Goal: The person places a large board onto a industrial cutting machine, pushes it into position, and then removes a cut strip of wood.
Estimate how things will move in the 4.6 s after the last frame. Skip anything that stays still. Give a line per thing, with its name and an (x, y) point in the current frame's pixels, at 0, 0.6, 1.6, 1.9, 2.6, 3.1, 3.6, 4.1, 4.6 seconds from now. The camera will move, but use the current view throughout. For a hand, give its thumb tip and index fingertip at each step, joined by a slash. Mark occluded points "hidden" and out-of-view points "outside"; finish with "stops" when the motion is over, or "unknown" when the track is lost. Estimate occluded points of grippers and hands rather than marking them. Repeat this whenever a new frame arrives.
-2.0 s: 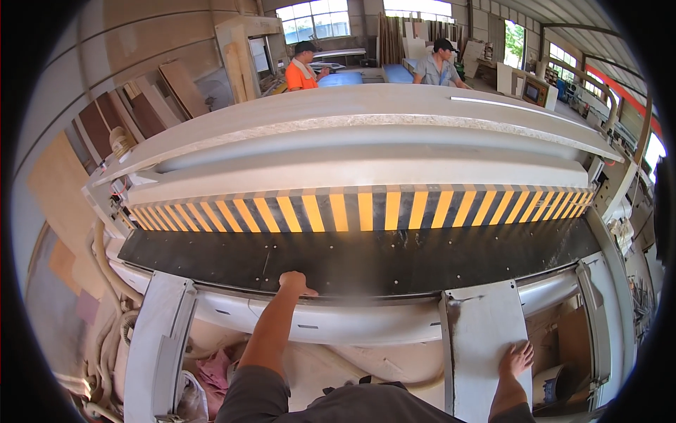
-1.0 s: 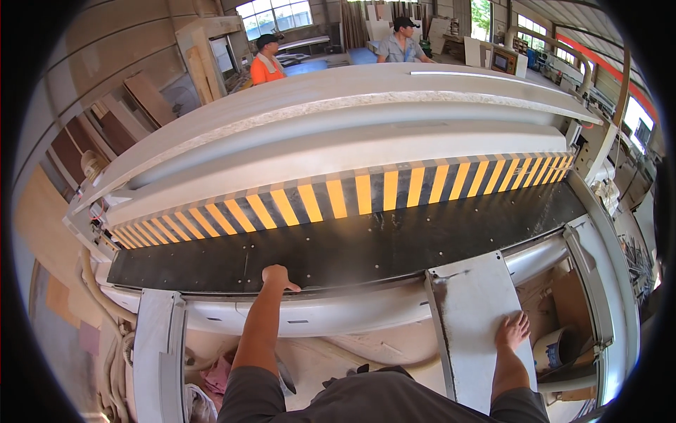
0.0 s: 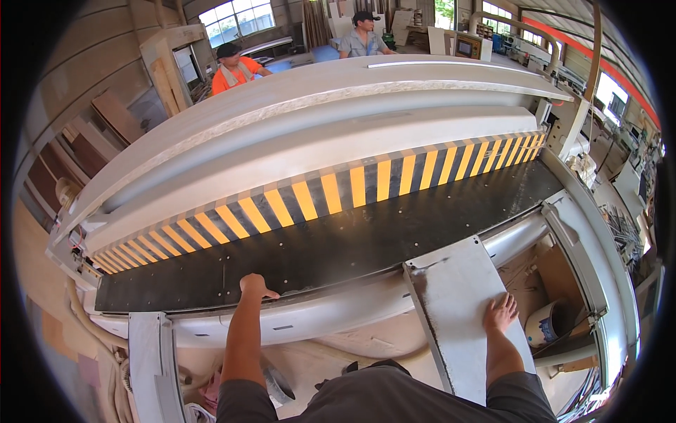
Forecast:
left hand: (279, 299)/(257, 290) (278, 299)/(257, 290) (277, 299)/(257, 290) (278, 299)/(257, 290) (278, 299)/(256, 290) (278, 299)/(256, 291) (277, 300)/(255, 292) (330, 267)/(318, 251) (365, 238)/(361, 225)

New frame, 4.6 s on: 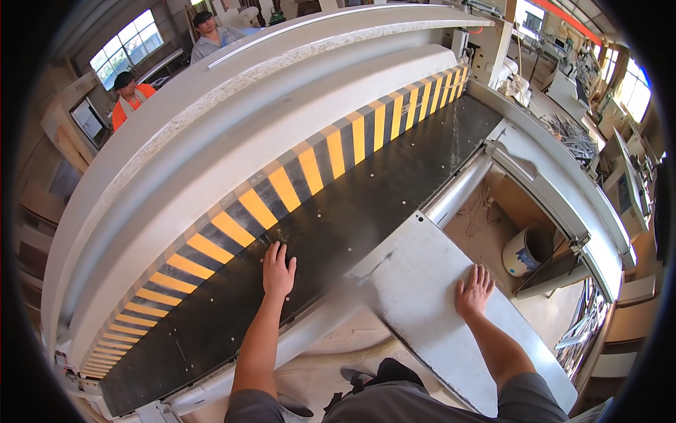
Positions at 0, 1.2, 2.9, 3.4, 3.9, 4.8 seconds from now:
left hand: (293, 258)/(284, 245) (290, 217)/(271, 212) unknown
right hand: (462, 283)/(478, 265) (459, 285)/(475, 268) (363, 419)/(346, 413) outside outside (472, 224)/(466, 232)

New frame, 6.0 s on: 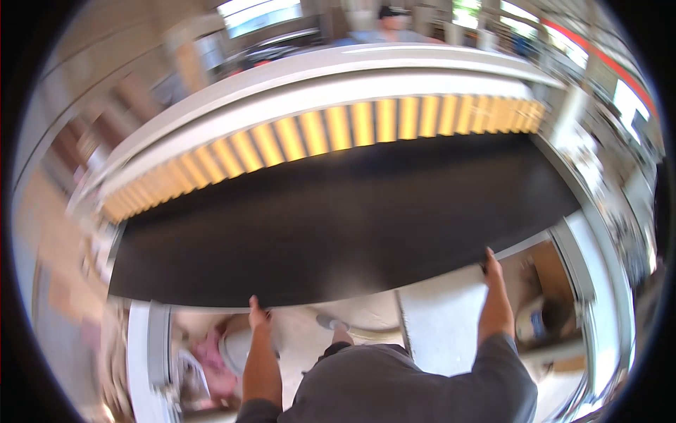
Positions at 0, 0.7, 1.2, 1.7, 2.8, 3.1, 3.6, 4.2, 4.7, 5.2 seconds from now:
large black board: (343, 222) (397, 226) (268, 259) (264, 256) (257, 258) (257, 256) stops

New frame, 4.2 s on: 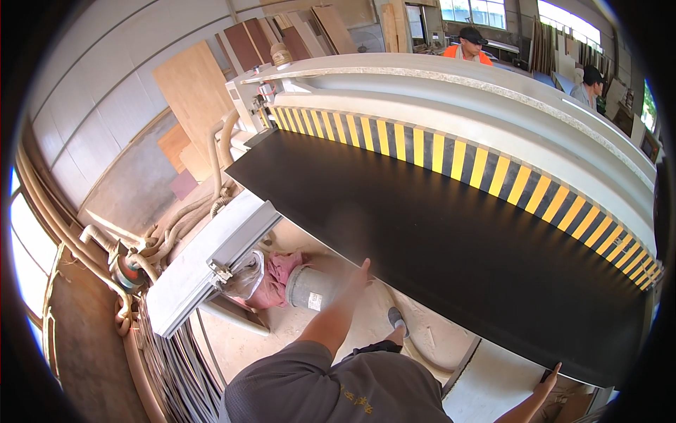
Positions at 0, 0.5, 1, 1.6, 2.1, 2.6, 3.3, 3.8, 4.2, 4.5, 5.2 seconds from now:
large black board: (433, 235) (434, 234) (435, 234) (459, 248) (510, 275) (510, 274) (508, 273) stops
left hand: (370, 257)/(372, 268) (373, 259)/(373, 267) (372, 258)/(373, 267) (381, 259)/(378, 269) (355, 252)/(361, 261) stops

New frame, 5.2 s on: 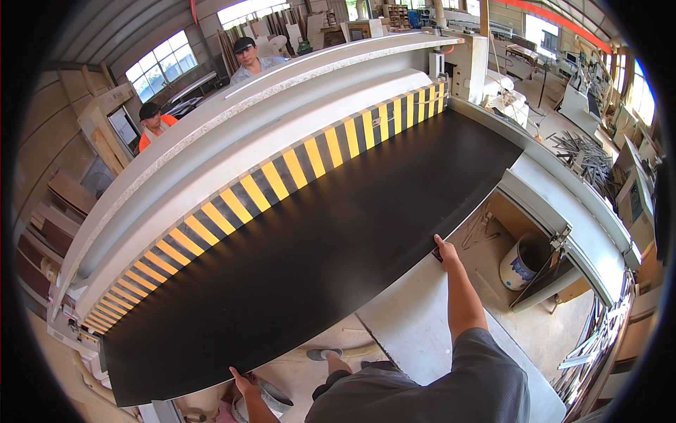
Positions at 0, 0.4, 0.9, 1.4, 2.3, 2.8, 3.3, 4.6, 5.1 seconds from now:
large black board: (319, 257) (319, 257) (320, 255) (322, 253) (286, 352) (298, 409) outside outside outside
left hand: (229, 365)/(241, 367) (229, 366)/(241, 367) (230, 367)/(241, 367) (236, 369)/(224, 368) outside outside outside outside outside
right hand: (435, 233)/(433, 246) (435, 233)/(433, 246) (436, 234)/(434, 247) (444, 225)/(439, 236) (513, 262)/(507, 271) (541, 309)/(538, 323) (553, 334)/(549, 345) (539, 320)/(547, 307) (529, 327)/(539, 313)

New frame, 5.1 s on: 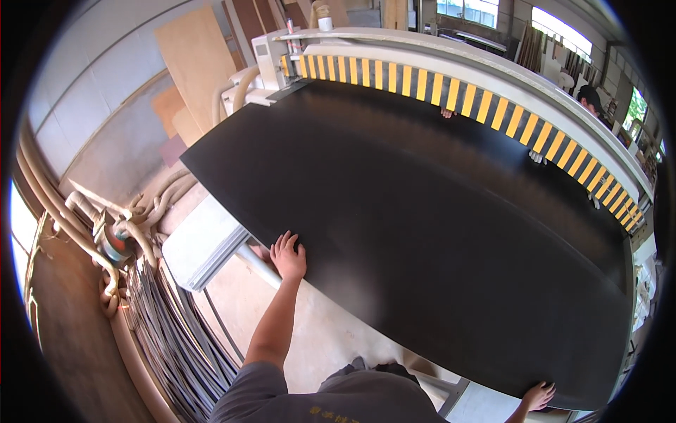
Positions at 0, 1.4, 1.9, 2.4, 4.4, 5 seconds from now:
large black board: (407, 241) (415, 251) (418, 251) (423, 251) (412, 254) hidden
left hand: (300, 245)/(295, 235) (297, 239)/(286, 229) stops

